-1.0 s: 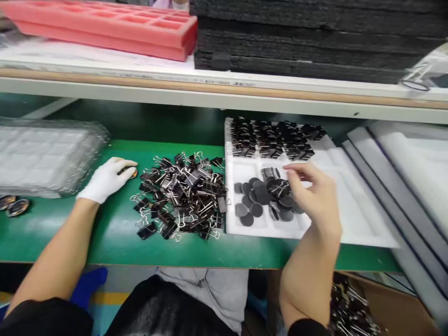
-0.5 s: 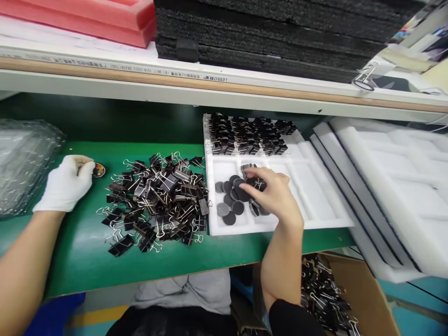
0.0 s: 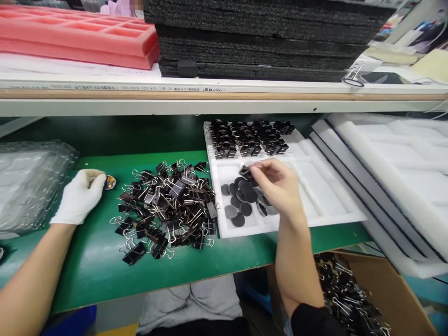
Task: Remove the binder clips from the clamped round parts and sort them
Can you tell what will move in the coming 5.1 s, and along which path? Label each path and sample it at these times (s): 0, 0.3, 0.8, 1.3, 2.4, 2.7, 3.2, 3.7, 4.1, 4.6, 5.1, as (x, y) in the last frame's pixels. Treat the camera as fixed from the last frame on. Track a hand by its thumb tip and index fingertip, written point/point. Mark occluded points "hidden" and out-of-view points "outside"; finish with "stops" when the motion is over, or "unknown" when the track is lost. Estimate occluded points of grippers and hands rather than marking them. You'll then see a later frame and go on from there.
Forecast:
round metal-rimmed part: (109, 182) (114, 185) (104, 178) (146, 162) (185, 148) (178, 177) (176, 179) (194, 162) (194, 165) (191, 158) (191, 151)
dark grey disc: hidden hidden (247, 189) (142, 162) (187, 147) (179, 177) (177, 179) (195, 162) (195, 165) (192, 158) (192, 151)
black binder clip: hidden hidden hidden hidden hidden (163, 158) (173, 163) (172, 167) (183, 169) (181, 158) (194, 138)
black binder clip: (246, 172) (199, 171) hidden hidden hidden hidden hidden hidden hidden hidden hidden
left hand: (105, 181)/(102, 176) (109, 181)/(108, 178) (102, 177)/(105, 169) (147, 149)/(157, 151) (174, 186)/(158, 190) (157, 150)/(144, 167) (168, 177)/(142, 186) (168, 181)/(143, 189) (177, 183)/(153, 193) (164, 177)/(153, 192) (149, 187)/(124, 197)
right hand: (248, 168)/(248, 171) (205, 168)/(202, 168) (253, 199)/(252, 192) (160, 170)/(142, 171) (183, 145)/(186, 143) (175, 174)/(176, 167) (171, 183)/(172, 172) (188, 162)/(187, 157) (185, 164)/(185, 158) (184, 155)/(187, 148) (185, 150)/(190, 146)

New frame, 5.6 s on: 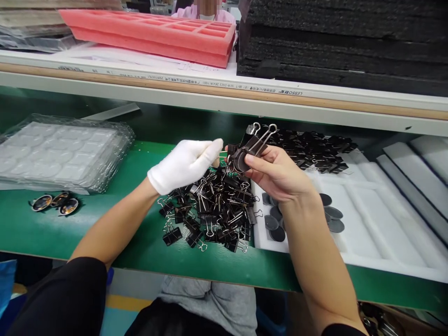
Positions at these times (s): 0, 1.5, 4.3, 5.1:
round metal-rimmed part: (242, 161) (249, 150) hidden hidden
dark grey disc: (243, 161) (250, 150) hidden hidden
black binder clip: (255, 145) (264, 138) hidden hidden
left hand: (225, 147)/(211, 169) (230, 165)/(217, 177) (156, 164)/(162, 152) (112, 217)/(104, 201)
right hand: (240, 159)/(237, 156) (248, 147)/(252, 138) (302, 189)/(298, 184) unknown

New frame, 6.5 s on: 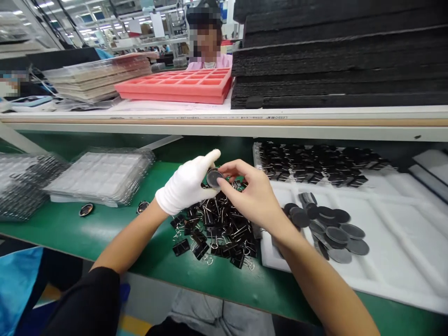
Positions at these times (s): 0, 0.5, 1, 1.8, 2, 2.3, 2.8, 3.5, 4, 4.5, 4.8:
round metal-rimmed part: (212, 177) (219, 177) (232, 171) (225, 186) (238, 164) (234, 162) (253, 150) (223, 181) (224, 186) (244, 172) (241, 175)
dark grey disc: (216, 178) (219, 177) (232, 171) (226, 186) (239, 164) (235, 162) (254, 149) (224, 181) (225, 186) (245, 172) (242, 175)
black binder clip: hidden hidden (219, 186) (220, 175) (218, 166) (225, 167) (253, 162) (228, 192) (235, 184) (219, 172) (213, 168)
black binder clip: hidden hidden hidden hidden hidden hidden (209, 181) (208, 170) (218, 179) (216, 172) (200, 161)
left hand: (216, 183)/(223, 153) (217, 185)/(223, 159) (213, 188)/(203, 194) (219, 185)/(196, 189) (216, 175)/(200, 184) (220, 177)/(210, 187) (212, 185)/(198, 189) (204, 159)/(199, 167) (214, 188)/(193, 189) (211, 179)/(201, 187) (197, 163)/(189, 175)
right hand: (221, 181)/(217, 176) (212, 176)/(214, 169) (223, 168)/(232, 165) (218, 193)/(221, 183) (231, 164)/(238, 160) (228, 161)/(234, 161) (248, 146)/(244, 149) (216, 182)/(219, 176) (218, 192)/(217, 183) (236, 174)/(239, 170) (233, 180)/(237, 175)

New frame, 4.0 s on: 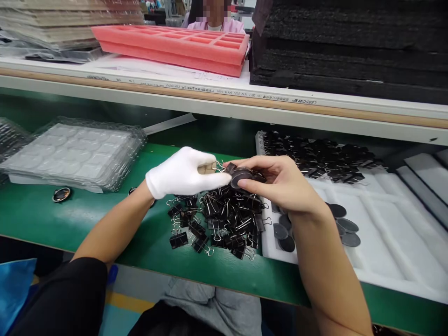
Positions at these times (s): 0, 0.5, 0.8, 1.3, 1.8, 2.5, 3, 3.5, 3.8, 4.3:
round metal-rimmed part: (242, 178) (263, 163) (258, 166) (202, 153) (189, 160) (183, 161) (182, 161) (180, 163) (180, 161) (181, 152)
dark grey disc: (242, 178) (263, 163) (259, 166) (201, 153) (188, 160) (183, 161) (182, 161) (180, 162) (179, 161) hidden
black binder clip: (256, 176) (227, 161) (217, 156) (207, 150) (193, 156) (188, 158) (187, 159) (186, 160) (185, 159) (187, 151)
black binder clip: (230, 169) (228, 160) (205, 145) (172, 163) (176, 166) (177, 165) (177, 165) (177, 166) (177, 164) (177, 152)
left hand: (224, 179)/(199, 179) (222, 168)/(207, 177) (202, 148)/(190, 162) (175, 154)/(155, 167) (170, 144)/(166, 149) (169, 148)/(166, 148) (168, 146)/(165, 150) (167, 145)/(165, 151) (167, 146)/(165, 151) (163, 134)/(170, 150)
right hand: (234, 186)/(231, 174) (254, 165)/(254, 160) (249, 171)/(250, 166) (202, 161)/(198, 151) (189, 168)/(185, 161) (184, 169)/(178, 161) (183, 169)/(176, 162) (181, 170)/(175, 162) (181, 169)/(175, 161) (172, 148)/(173, 153)

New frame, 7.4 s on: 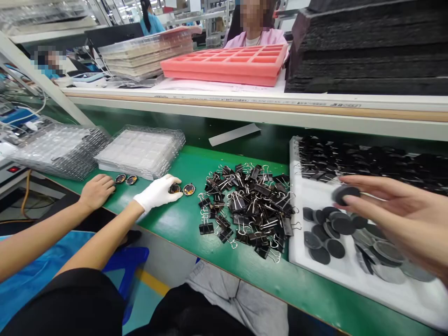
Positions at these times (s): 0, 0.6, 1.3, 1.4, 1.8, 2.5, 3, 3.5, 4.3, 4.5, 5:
round metal-rimmed part: (174, 188) (189, 178) (254, 155) (256, 156) (275, 156) (267, 164) (277, 160) (282, 161) (288, 151) (286, 152) (319, 141)
dark grey disc: hidden (258, 178) (255, 152) (257, 154) (275, 157) (268, 164) (278, 160) (284, 161) (290, 152) (286, 153) (321, 140)
black binder clip: hidden hidden hidden hidden hidden (262, 154) (261, 167) (264, 167) (268, 156) (270, 157) (313, 156)
left hand: (182, 193)/(180, 183) (195, 161)/(197, 166) (263, 156)/(266, 145) (262, 159)/(268, 145) (245, 153)/(246, 153) (254, 150)/(238, 162) (257, 162)/(246, 156) (256, 178)/(259, 153) (262, 166)/(252, 163) (265, 167)/(254, 165) (239, 158)/(231, 159)

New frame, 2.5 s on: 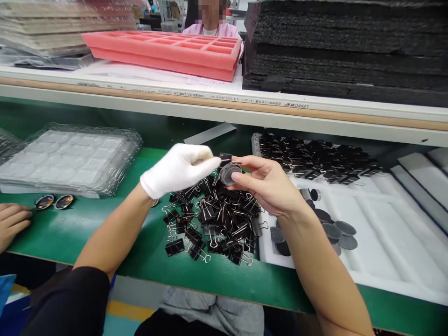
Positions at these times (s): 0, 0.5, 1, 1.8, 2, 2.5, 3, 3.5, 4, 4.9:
round metal-rimmed part: (230, 174) (240, 168) (245, 169) (251, 156) (248, 158) (277, 145) (250, 162) (241, 174) (242, 180) (266, 184)
dark grey disc: (232, 174) (242, 168) (247, 169) (252, 157) (249, 159) (279, 144) (251, 161) (242, 174) (243, 180) (267, 182)
black binder clip: (225, 161) (225, 173) (229, 174) (232, 161) (234, 162) (273, 160) (251, 176) hidden hidden hidden
black binder clip: hidden hidden hidden hidden hidden hidden (195, 156) (236, 157) (233, 166) (252, 200)
left hand: (216, 157)/(200, 171) (221, 170)/(210, 162) (222, 186)/(223, 157) (227, 174)/(217, 169) (230, 174)/(219, 171) (203, 163)/(196, 164) (193, 155)/(198, 153) (220, 150)/(209, 161) (230, 177)/(200, 181) (232, 201)/(207, 198)
right hand: (231, 176)/(231, 166) (240, 167)/(239, 163) (246, 169)/(242, 166) (248, 158)/(254, 148) (242, 162)/(248, 152) (278, 138)/(266, 139) (244, 160)/(244, 158) (236, 176)/(235, 168) (233, 186)/(235, 177) (258, 193)/(261, 185)

